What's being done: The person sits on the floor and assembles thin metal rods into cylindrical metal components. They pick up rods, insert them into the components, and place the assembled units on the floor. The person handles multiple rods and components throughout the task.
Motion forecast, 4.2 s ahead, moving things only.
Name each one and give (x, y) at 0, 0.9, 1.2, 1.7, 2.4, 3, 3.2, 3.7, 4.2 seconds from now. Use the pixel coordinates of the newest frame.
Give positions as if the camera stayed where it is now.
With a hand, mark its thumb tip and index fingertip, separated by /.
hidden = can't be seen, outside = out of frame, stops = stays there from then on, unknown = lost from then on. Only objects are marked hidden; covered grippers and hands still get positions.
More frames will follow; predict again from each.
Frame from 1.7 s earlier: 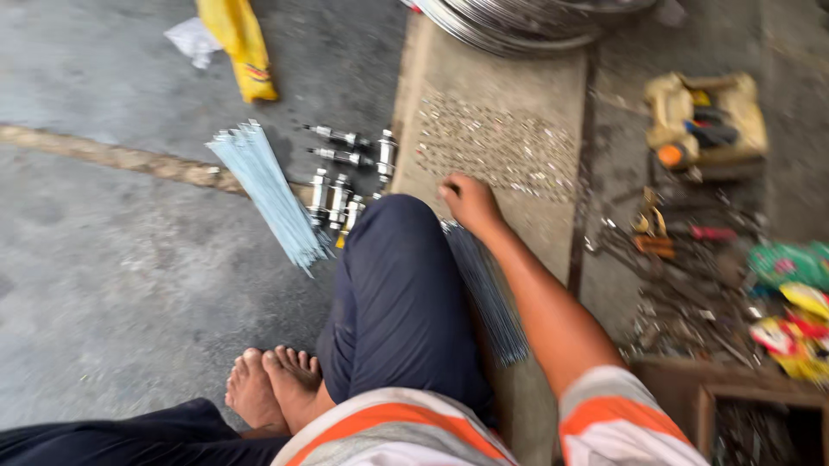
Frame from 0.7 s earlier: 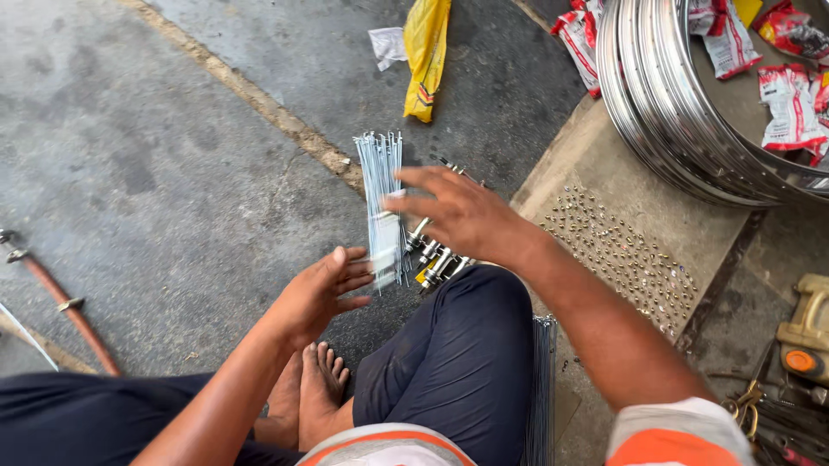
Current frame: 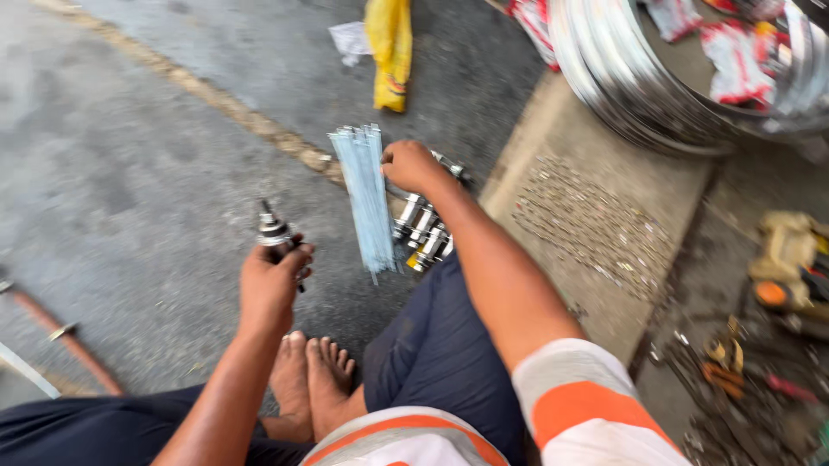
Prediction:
silver bicycle wheel hub: (277, 241) (265, 240) (264, 239) (256, 249) (278, 247) (281, 254) (282, 254) (286, 251) (290, 251)
bunch of thin metal spokes: hidden (402, 156) (375, 103) (320, 203) (400, 173) (363, 175) (354, 159) (247, 261) (347, 154)
left hand: (306, 249)/(300, 241) (291, 249)/(288, 250) (290, 249)/(285, 247) (277, 250)/(265, 245) (298, 255)/(287, 230) (302, 262)/(293, 238) (304, 262)/(295, 239) stops
right hand: (385, 172)/(388, 163) (398, 179)/(407, 177) (377, 131)/(370, 136) (317, 215)/(311, 213) (340, 221)/(337, 208) (311, 228)/(312, 212) (305, 218)/(307, 202) (303, 277)/(310, 263) (306, 216)/(304, 199)

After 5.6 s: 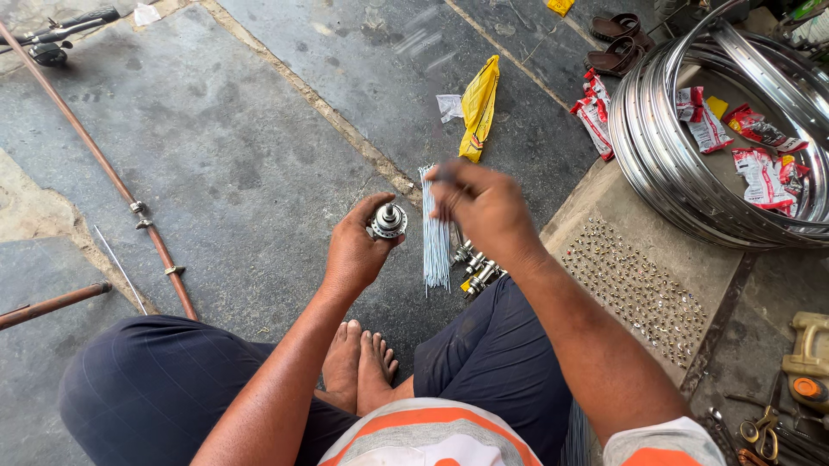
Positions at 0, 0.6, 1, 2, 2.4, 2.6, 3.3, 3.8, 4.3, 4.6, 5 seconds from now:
bunch of thin metal spokes: (440, 168) (467, 116) (390, 198) (370, 190) (497, 114) (480, 122) (466, 170) (488, 118) (455, 178) (502, 122) (482, 119)
left hand: (406, 235)/(391, 198) (414, 238)/(397, 204) (415, 241)/(391, 208) (421, 245)/(384, 219) (422, 245)/(382, 223) (423, 246)/(382, 224) (412, 238)/(382, 223) stops
right hand: (436, 189)/(431, 180) (435, 153)/(433, 146) (427, 225)/(429, 211) (418, 217)/(422, 203) (452, 159)/(448, 147) (442, 162)/(440, 150) (446, 180)/(445, 169) (444, 159)/(446, 143) (439, 190)/(437, 181) (460, 146)/(459, 137) (438, 154)/(440, 144)

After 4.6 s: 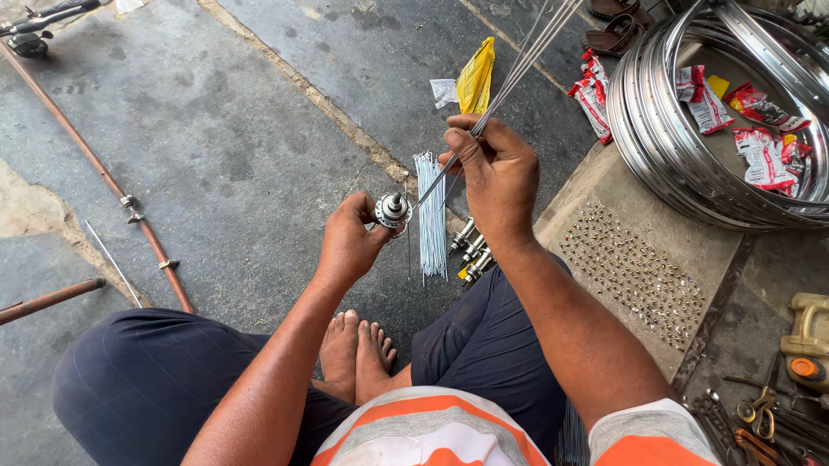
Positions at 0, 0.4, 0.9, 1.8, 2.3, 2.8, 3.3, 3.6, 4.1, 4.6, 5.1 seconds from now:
bunch of thin metal spokes: (492, 109) (472, 105) (498, 103) (493, 110) (448, 141) (393, 218) (492, 118) (468, 123) (448, 205) (520, 121) (441, 128)
right hand: (449, 134)/(449, 125) (427, 143)/(429, 133) (454, 142)/(448, 135) (458, 128)/(451, 126) (423, 141)/(424, 141) (420, 238)/(434, 238) (453, 138)/(449, 145) (425, 155)/(430, 161) (459, 211)/(442, 226) (489, 133)/(453, 132) (401, 176)/(392, 150)

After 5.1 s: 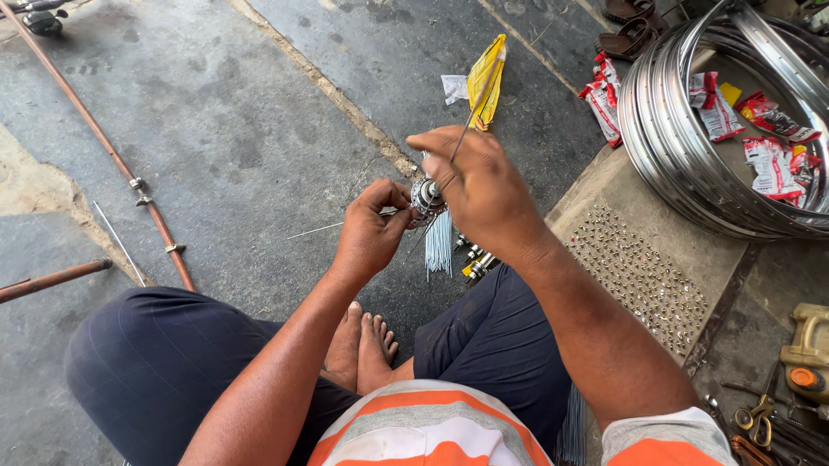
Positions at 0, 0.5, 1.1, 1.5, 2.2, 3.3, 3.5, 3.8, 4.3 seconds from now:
silver bicycle wheel hub: (425, 197) (432, 195) (442, 184) (398, 135) (240, 183) hidden hidden hidden (137, 291)
bunch of thin metal spokes: (469, 122) (456, 178) (401, 54) (495, 55) (321, 101) hidden hidden hidden hidden
left hand: (414, 210)/(402, 210) (417, 206)/(404, 206) (436, 182)/(431, 164) (411, 245)/(368, 167) (180, 247)/(186, 248) (209, 304)/(199, 287) (241, 281)/(237, 264) (303, 270)/(304, 257) (424, 330)/(417, 312)
right hand: (424, 169)/(417, 142) (436, 189)/(443, 175) (421, 184)/(428, 167) (443, 122)/(429, 112) (283, 140)/(274, 137) (579, 260)/(581, 255) (555, 278)/(558, 273) (554, 220)/(555, 216) (514, 217)/(517, 206)

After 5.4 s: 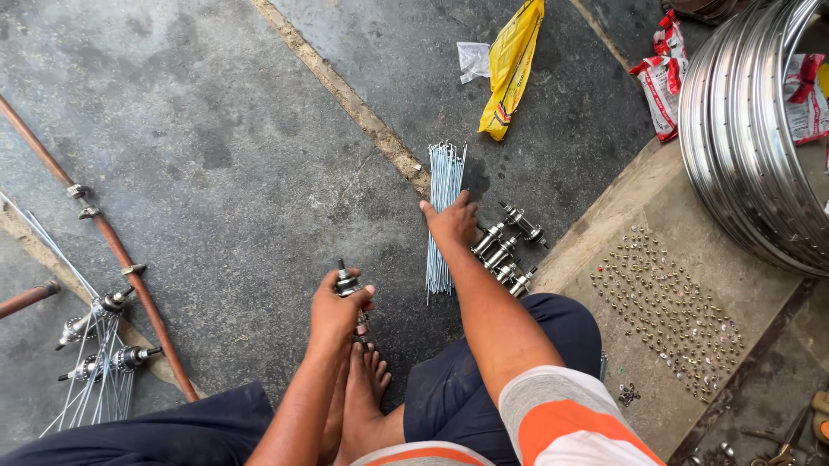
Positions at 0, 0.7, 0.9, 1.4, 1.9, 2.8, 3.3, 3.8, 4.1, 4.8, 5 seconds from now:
silver bicycle wheel hub: (348, 290) (359, 291) (362, 291) (361, 287) (362, 287) (363, 280) (346, 274) (349, 263) (361, 262) (381, 274) (382, 275)
bunch of thin metal spokes: hidden (466, 192) (457, 206) (458, 207) (474, 204) (477, 173) (423, 202) (444, 184) (517, 204) (543, 269) (535, 271)
left hand: (372, 289)/(359, 274) (381, 294)/(369, 280) (383, 295)/(371, 280) (383, 294)/(364, 279) (383, 293)/(366, 281) (384, 290)/(367, 279) (368, 276)/(349, 267) (359, 277)/(343, 252) (373, 282)/(362, 249) (390, 305)/(389, 270) (393, 306)/(392, 272)
right hand: (427, 205)/(466, 195) (459, 206)/(468, 198) (454, 204)/(460, 198) (456, 210)/(467, 208) (468, 205)/(479, 203) (470, 190)/(471, 184) (409, 206)/(406, 201) (428, 191)/(424, 187) (488, 218)/(481, 209) (502, 289)/(489, 281) (497, 293)/(485, 282)

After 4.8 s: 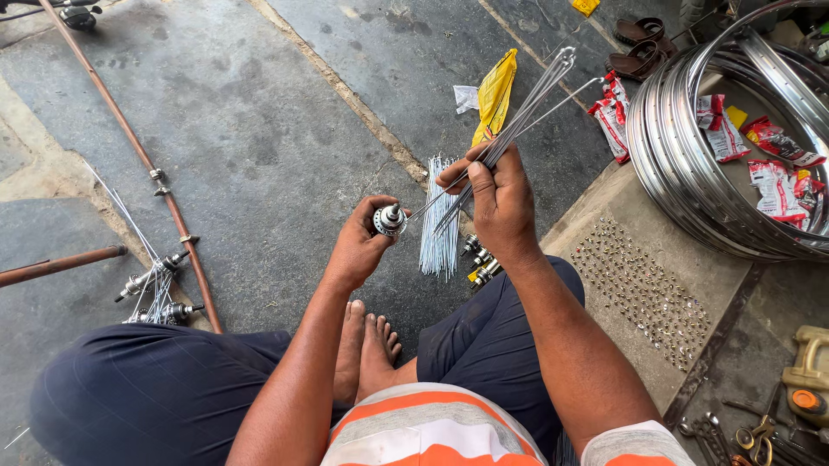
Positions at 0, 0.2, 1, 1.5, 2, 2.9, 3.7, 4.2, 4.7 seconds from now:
bunch of thin metal spokes: (500, 142) (495, 143) (470, 161) (504, 119) (479, 119) (422, 200) (401, 146) (490, 180) (522, 158)
left hand: (397, 231)/(396, 203) (399, 232)/(398, 204) (388, 222)/(377, 190) (402, 222)/(386, 197) (408, 225)/(392, 200) (408, 231)/(392, 198) (416, 237)/(400, 204) stops
right hand: (475, 161)/(467, 160) (471, 162)/(464, 160) (462, 179)/(453, 181) (471, 144)/(462, 136) (450, 143)/(442, 133) (428, 203)/(427, 193) (402, 166)/(415, 165) (474, 212)/(464, 211) (491, 178)/(485, 174)

